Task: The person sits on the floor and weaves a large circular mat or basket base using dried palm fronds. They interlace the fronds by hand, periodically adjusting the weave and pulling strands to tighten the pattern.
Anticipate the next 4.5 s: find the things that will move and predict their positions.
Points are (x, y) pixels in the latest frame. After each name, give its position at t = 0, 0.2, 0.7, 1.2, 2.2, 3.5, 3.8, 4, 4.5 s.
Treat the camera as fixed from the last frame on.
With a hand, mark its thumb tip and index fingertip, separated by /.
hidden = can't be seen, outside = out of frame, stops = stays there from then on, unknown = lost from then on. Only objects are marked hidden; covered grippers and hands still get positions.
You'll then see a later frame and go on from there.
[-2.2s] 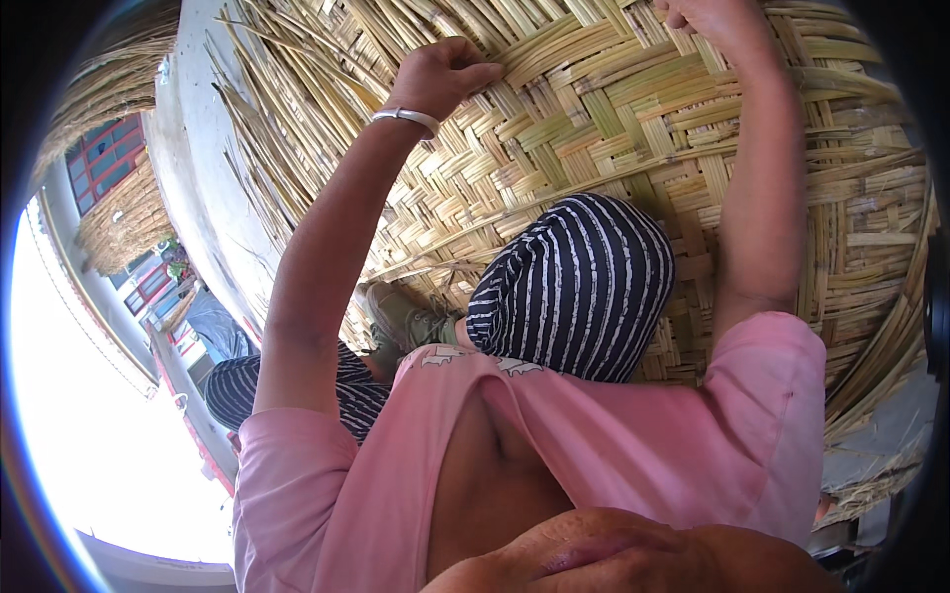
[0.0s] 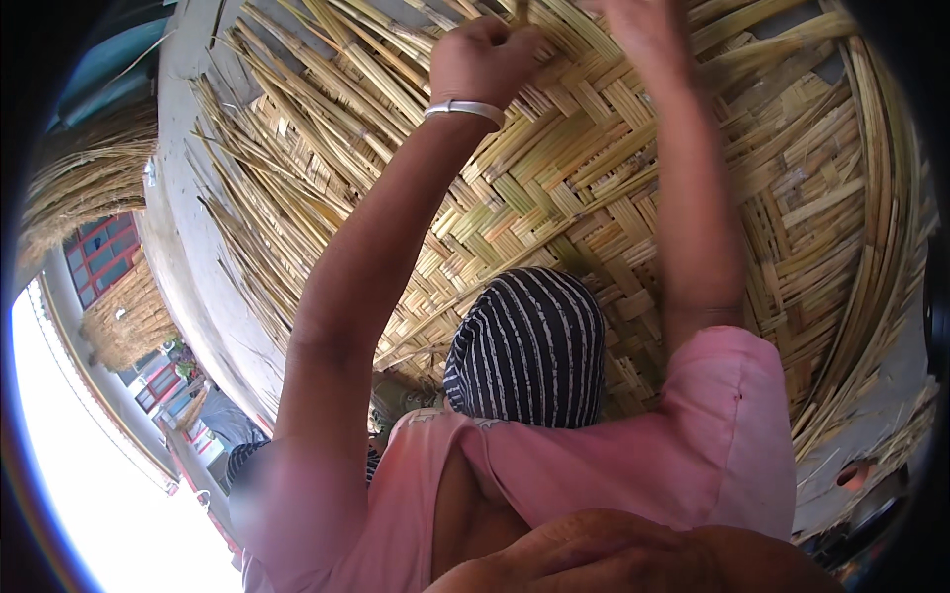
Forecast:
left hand: (542, 40)/(517, 43) (505, 25)/(506, 48) (511, 30)/(516, 58) (502, 33)/(509, 62) (519, 47)/(511, 39) (543, 98)/(535, 64) (551, 102)/(547, 63) (560, 102)/(548, 63) (575, 125)/(573, 98)
right hand: outside outside (536, 1)/outside (502, 1)/outside outside outside outside outside outside

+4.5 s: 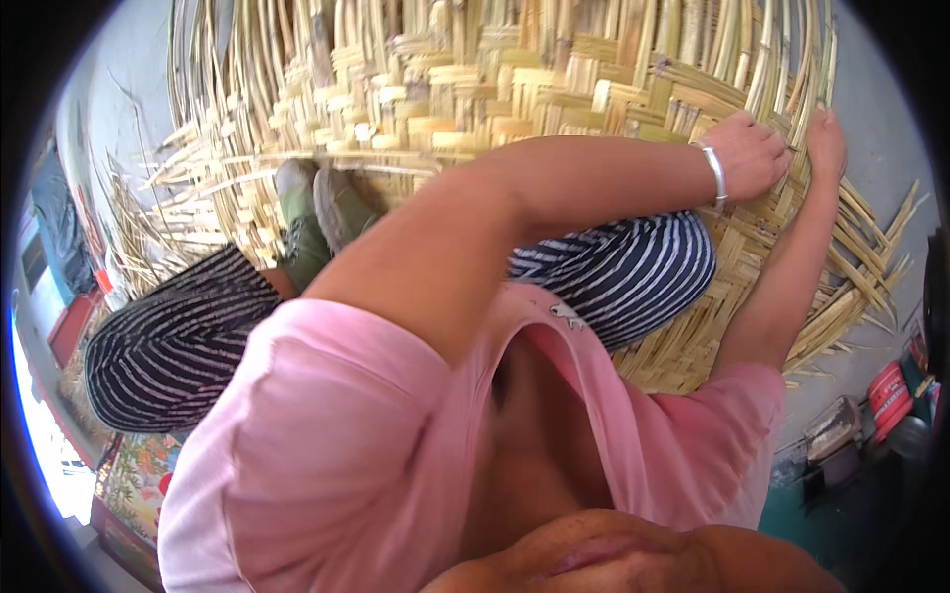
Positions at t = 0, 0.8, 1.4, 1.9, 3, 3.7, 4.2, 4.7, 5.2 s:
long flat dried frond strip: hidden (488, 130) (513, 129) (529, 127) (568, 152) (544, 152) (531, 151) (533, 163) (543, 176)
left hand: (760, 177)/(769, 165) (459, 132)/(464, 121) (443, 121)/(447, 104) (430, 117)/(427, 101) (475, 157)/(471, 142) (470, 174)/(472, 162) (450, 187)/(451, 182) (400, 207)/(401, 204) (360, 225)/(359, 222)
right hand: (818, 107)/(821, 113) (455, 172)/(459, 161) (545, 134)/(537, 128) (593, 138)/(588, 136) (588, 138)/(597, 141) (485, 161)/(497, 154) (531, 133)/(542, 124) (600, 132)/(612, 122) (678, 144)/(689, 136)

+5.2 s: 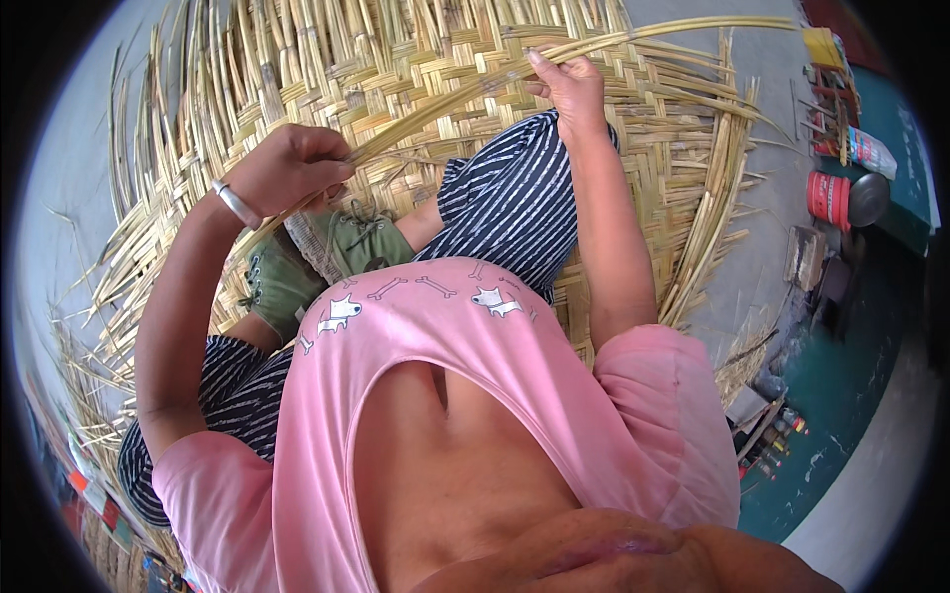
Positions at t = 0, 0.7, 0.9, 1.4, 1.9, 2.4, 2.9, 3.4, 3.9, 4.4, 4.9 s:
long flat dried frond strip: (468, 92) (472, 87) (464, 91) (469, 93) (406, 110) (310, 104) (311, 122) (344, 122) (319, 98) (307, 103) (301, 104)
left hand: (349, 169)/(344, 177) (307, 171)/(306, 179) (293, 174)/(294, 180) (283, 168)/(282, 175) (380, 120)/(383, 117) (391, 98)/(397, 112) (366, 117)/(368, 121) (327, 117)/(331, 121) (251, 117)/(249, 124) (201, 144)/(199, 147) (181, 154)/(178, 161)
right hand: (533, 54)/(537, 49) (586, 54)/(590, 55) (596, 56)/(599, 56) (654, 61)/(657, 67) (419, 118)/(426, 98) (405, 106)/(420, 119) (426, 136)/(446, 145) (496, 137)/(514, 142) (554, 70)/(557, 64) (555, 68)/(556, 65) (574, 72)/(572, 69)

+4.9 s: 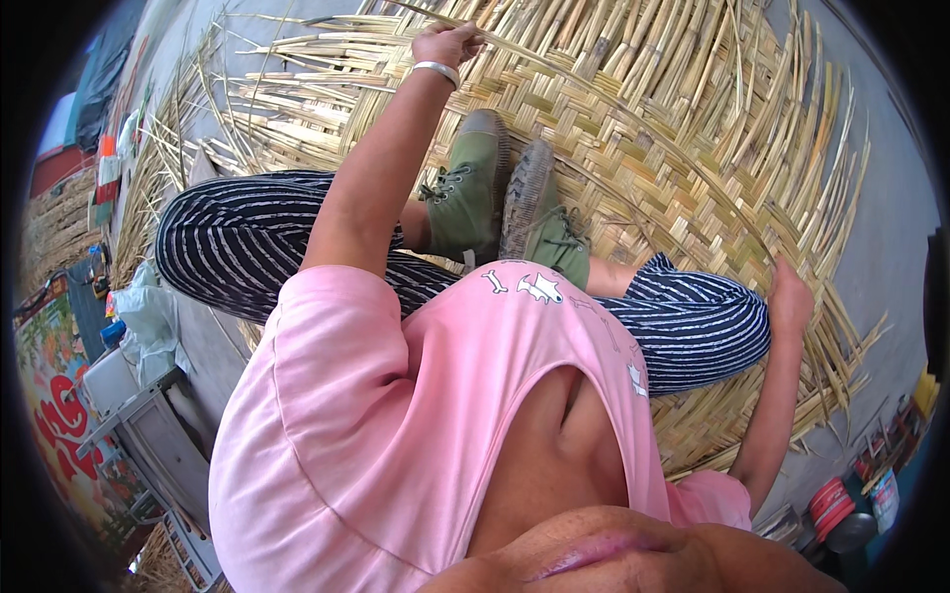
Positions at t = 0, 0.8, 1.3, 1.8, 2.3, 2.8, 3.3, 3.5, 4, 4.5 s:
long flat dried frond strip: (606, 98) (604, 101) (608, 102) (618, 135) (850, 305) (794, 216) hidden hidden hidden hidden
left hand: (474, 24)/(465, 25) (437, 20)/(436, 23) (437, 21)/(442, 22) (441, 50)/(451, 43) outside (703, 97)/(694, 86) (708, 91)/(699, 84) (704, 101)/(694, 98) (697, 92)/(690, 71) (710, 93)/(709, 97)
right hand: (780, 272)/(780, 269) (781, 283)/(784, 280) (790, 292)/(790, 283) (790, 314)/(793, 299) (844, 298)/(846, 302) (812, 200)/(810, 200) (812, 176)/(804, 171) (813, 176)/(804, 171) (809, 173)/(803, 170) (809, 165)/(802, 163)

